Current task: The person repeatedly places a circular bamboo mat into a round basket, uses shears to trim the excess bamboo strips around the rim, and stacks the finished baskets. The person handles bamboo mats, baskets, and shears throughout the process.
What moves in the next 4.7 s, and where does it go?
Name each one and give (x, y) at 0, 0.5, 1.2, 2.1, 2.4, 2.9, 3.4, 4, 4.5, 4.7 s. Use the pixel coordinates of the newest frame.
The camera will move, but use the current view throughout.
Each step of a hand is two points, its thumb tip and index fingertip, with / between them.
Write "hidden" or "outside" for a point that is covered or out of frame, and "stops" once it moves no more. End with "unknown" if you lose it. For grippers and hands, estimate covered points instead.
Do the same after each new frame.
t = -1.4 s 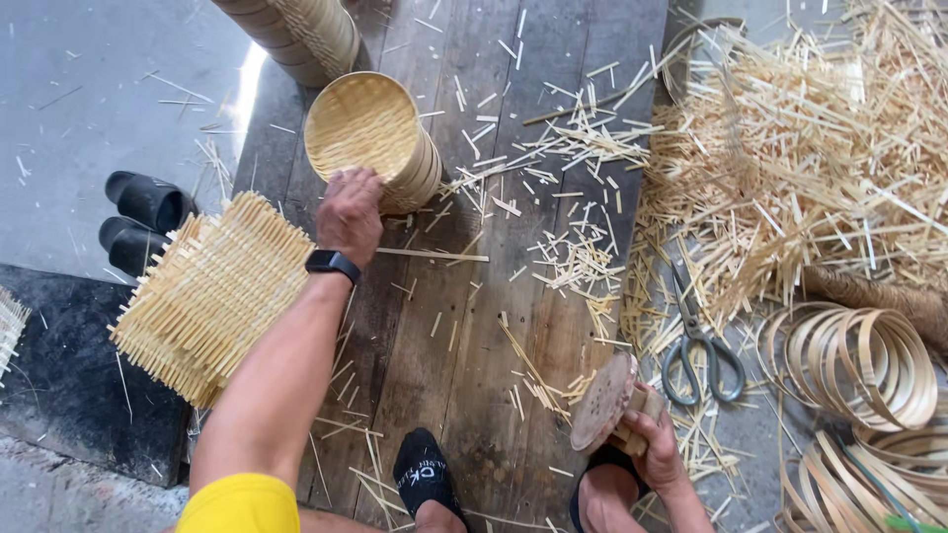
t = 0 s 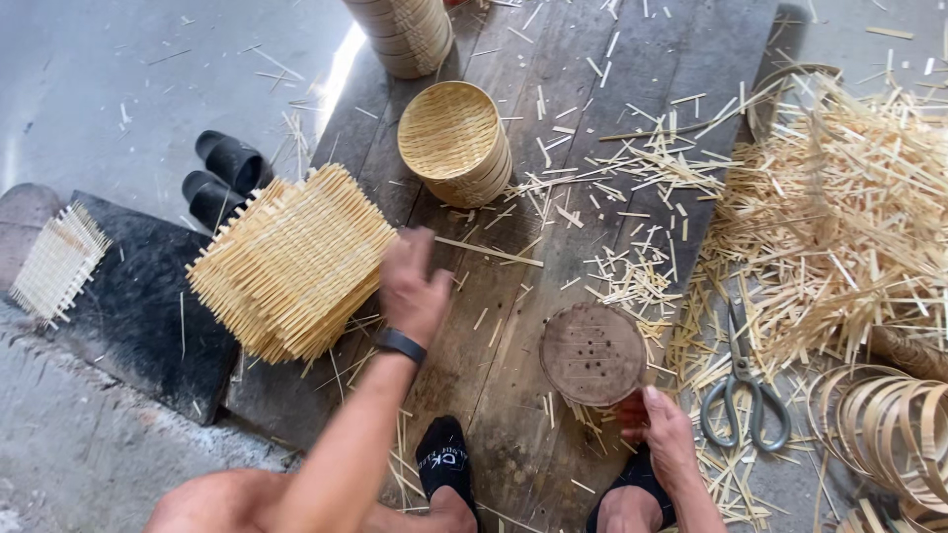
square woven bamboo mat: (307, 255) (297, 245) (602, 355) (633, 358) stops
thin bamboo rim hoop: hidden hidden hidden hidden outside (861, 372) outside (675, 516) (663, 418) (664, 398)
left hand: (443, 278)/(427, 239) (321, 257)/(316, 239) (577, 426)/(598, 391) (524, 309)/(487, 283) (496, 301)/(472, 279) (789, 442)/(813, 414) (688, 383)/(719, 448) (652, 352)/(654, 420) (622, 308)/(623, 341) (618, 295)/(610, 327)
right hand: (649, 390)/(629, 394) (659, 405)/(638, 402) (641, 379)/(644, 366) (863, 406)/(901, 415) outside (817, 472)/(827, 452) (713, 487)/(721, 481) (644, 420)/(662, 409) (800, 390)/(750, 390) (801, 378)/(742, 400)

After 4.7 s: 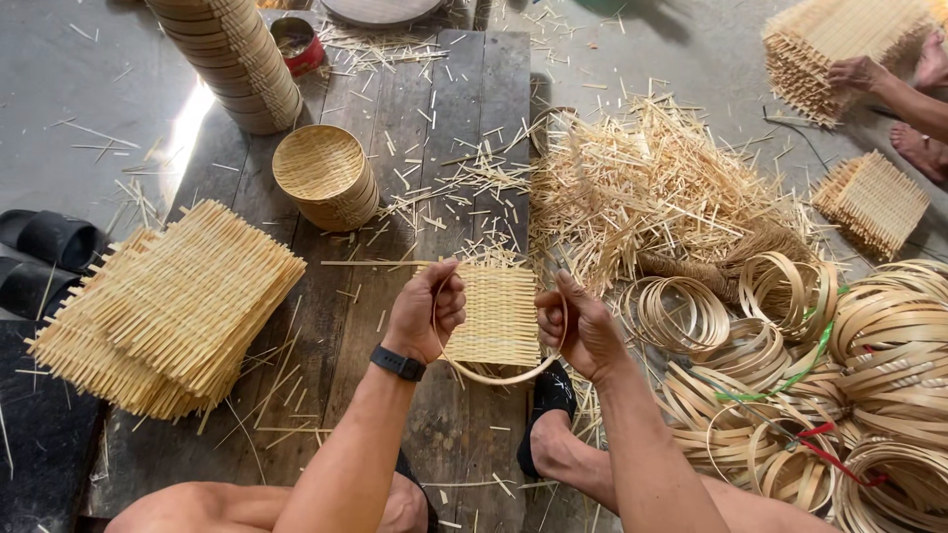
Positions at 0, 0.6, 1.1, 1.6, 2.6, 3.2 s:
square woven bamboo mat: (489, 314) (489, 314) (489, 314) (489, 314) (489, 314) (461, 279)
thin bamboo rim hoop: (501, 323) (483, 322) (469, 327) (468, 327) (467, 331) (473, 313)
left hand: (450, 260)/(451, 284) (433, 271)/(438, 290) (431, 316)/(426, 312) (429, 321)/(422, 317) (426, 326)/(419, 321) (461, 286)/(461, 278)
right hand: (567, 277)/(544, 305) (556, 286)/(533, 309) (511, 322)/(516, 317) (511, 319)/(516, 313) (510, 321)/(514, 318) (450, 371)/(452, 297)

